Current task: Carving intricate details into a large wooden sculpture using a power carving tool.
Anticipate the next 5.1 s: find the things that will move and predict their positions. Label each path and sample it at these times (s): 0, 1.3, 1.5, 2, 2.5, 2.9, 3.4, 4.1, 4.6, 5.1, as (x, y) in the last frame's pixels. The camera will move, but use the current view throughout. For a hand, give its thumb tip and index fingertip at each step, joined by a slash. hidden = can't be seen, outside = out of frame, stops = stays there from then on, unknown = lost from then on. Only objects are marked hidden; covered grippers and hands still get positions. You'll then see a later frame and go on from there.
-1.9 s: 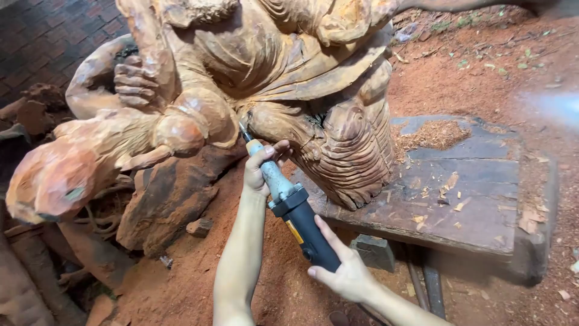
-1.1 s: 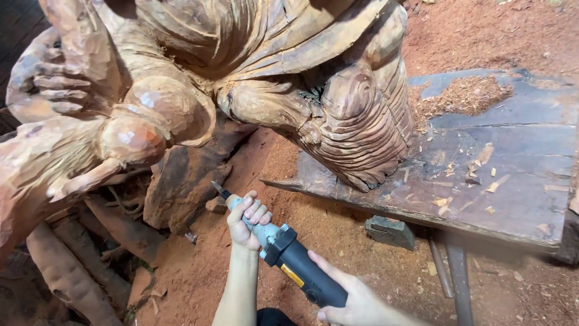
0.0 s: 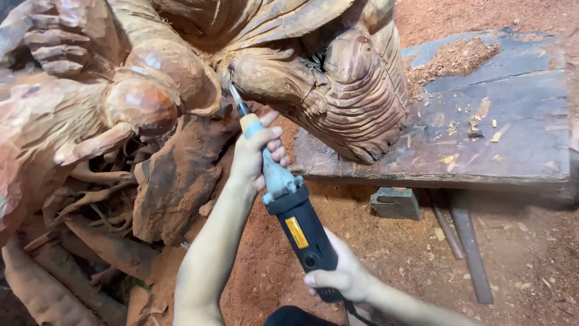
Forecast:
black and grey die grinder with orange label: (289, 206) (273, 170) (274, 167) (276, 167) (279, 168) (279, 168) stops
left hand: (280, 130)/(277, 113) (262, 92)/(250, 102) (261, 93)/(254, 100) (262, 94)/(253, 103) (263, 96)/(254, 105) (261, 96)/(253, 106) (260, 98)/(250, 108) (259, 102)/(251, 109) stops
right hand: (305, 277)/(301, 237) (292, 240)/(290, 210) (295, 240)/(293, 211) (298, 239)/(296, 208) (300, 238)/(295, 199) (302, 238)/(296, 199) (304, 238)/(298, 199) (304, 237)/(300, 196) (306, 236)/(301, 194) (312, 234)/(308, 196)

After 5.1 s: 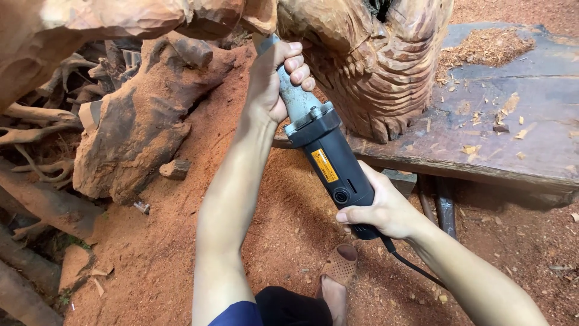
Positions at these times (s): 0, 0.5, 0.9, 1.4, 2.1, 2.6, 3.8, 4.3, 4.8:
black and grey die grinder with orange label: (318, 137) (316, 136) (306, 154) (312, 127) (325, 132) (322, 135) (320, 136) (294, 141) (294, 142)
left hand: (299, 47)/(287, 57) (292, 46)/(282, 59) (279, 74)/(299, 61) (282, 44)/(286, 40) (284, 45)/(285, 43) (292, 46)/(293, 43) (303, 40)/(312, 37) (287, 41)/(284, 49) (286, 55)/(280, 59)
right hand: (338, 217)/(334, 173) (340, 215)/(334, 169) (335, 238)/(346, 155) (334, 218)/(352, 124) (353, 221)/(361, 134) (354, 224)/(357, 142) (336, 218)/(352, 138) (296, 219)/(329, 146) (295, 218)/(327, 145)

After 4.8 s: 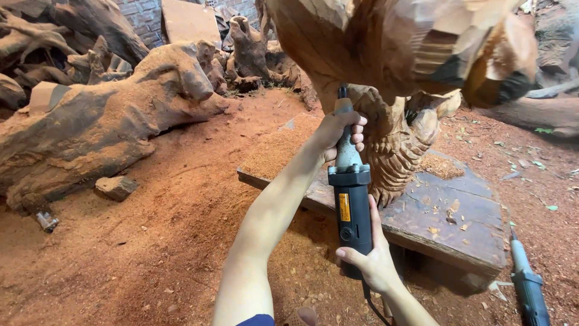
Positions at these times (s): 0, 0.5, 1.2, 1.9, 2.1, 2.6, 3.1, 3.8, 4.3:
black and grey die grinder with orange label: (350, 185) (350, 186) (351, 187) (395, 174) (392, 173) (391, 171) (388, 172) stops
left hand: (365, 121)/(359, 122) (362, 123)/(356, 123) (361, 125)/(353, 126) (373, 110)/(374, 111) (372, 109)/(366, 112) (373, 105)/(370, 110) (371, 105)/(369, 111) (370, 108)/(373, 110) (374, 109)/(374, 112)
right hand: (340, 251)/(371, 195) (339, 251)/(369, 195) (343, 252)/(373, 194) (418, 247)/(425, 177) (414, 246)/(424, 175) (414, 246)/(421, 175) (414, 246)/(421, 178) (413, 249)/(420, 180) (417, 251)/(422, 183)

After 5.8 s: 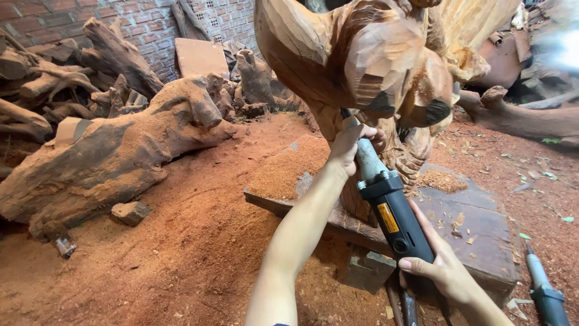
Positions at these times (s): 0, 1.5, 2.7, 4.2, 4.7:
black and grey die grinder with orange label: (385, 195) (378, 199) (359, 254) (331, 197) (333, 196)
left hand: (375, 131)/(380, 132) (371, 135)/(379, 134) (361, 186)/(363, 174) (360, 138)/(356, 147) (361, 136)/(358, 141)
right hand: (400, 263)/(407, 199) (387, 262)/(402, 202) outside/(360, 292) (315, 264)/(301, 243) (315, 266)/(296, 252)

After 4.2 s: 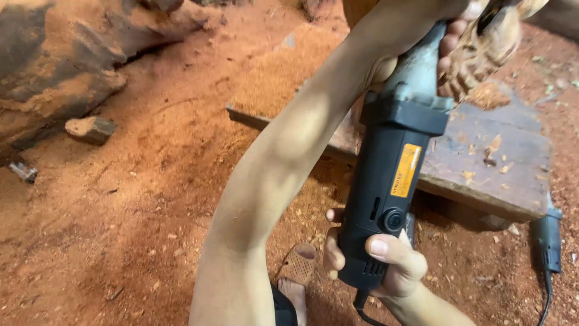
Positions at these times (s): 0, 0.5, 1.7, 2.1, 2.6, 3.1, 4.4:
black and grey die grinder with orange label: (402, 131) (404, 130) (393, 129) (390, 130) (389, 129) (390, 132) (388, 135)
left hand: (477, 8)/(456, 30) (476, 6)/(465, 18) (456, 13)/(452, 17) (456, 16)/(442, 23) (454, 18)/(437, 20) (454, 20)/(431, 28) (443, 25)/(433, 25)
right hand: (373, 246)/(342, 205) (373, 246)/(333, 217) (361, 238)/(344, 207) (357, 235)/(345, 209) (355, 232)/(343, 211) (357, 233)/(348, 214) (357, 233)/(356, 208)

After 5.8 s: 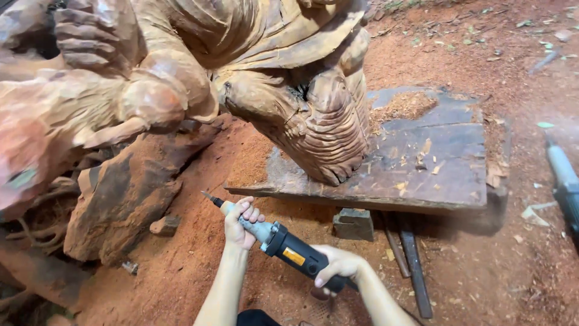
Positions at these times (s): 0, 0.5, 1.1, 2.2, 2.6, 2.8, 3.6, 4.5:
black and grey die grinder with orange label: (280, 243) (271, 251) (258, 262) (233, 277) (237, 282) (241, 284) (255, 272) (262, 228)
left hand: (248, 203)/(251, 200) (226, 217)/(237, 203) (224, 226)/(228, 218) (206, 232)/(207, 229) (212, 240)/(212, 235) (214, 241)/(216, 236) (234, 219)/(238, 209) (260, 146)/(273, 127)
right hand: (317, 285)/(297, 257) (314, 286)/(285, 272) (300, 294)/(276, 281) (84, 223)/outside (81, 145)/(29, 87) (170, 125)/(167, 101) (404, 283)/(381, 258) (276, 309)/(266, 278)

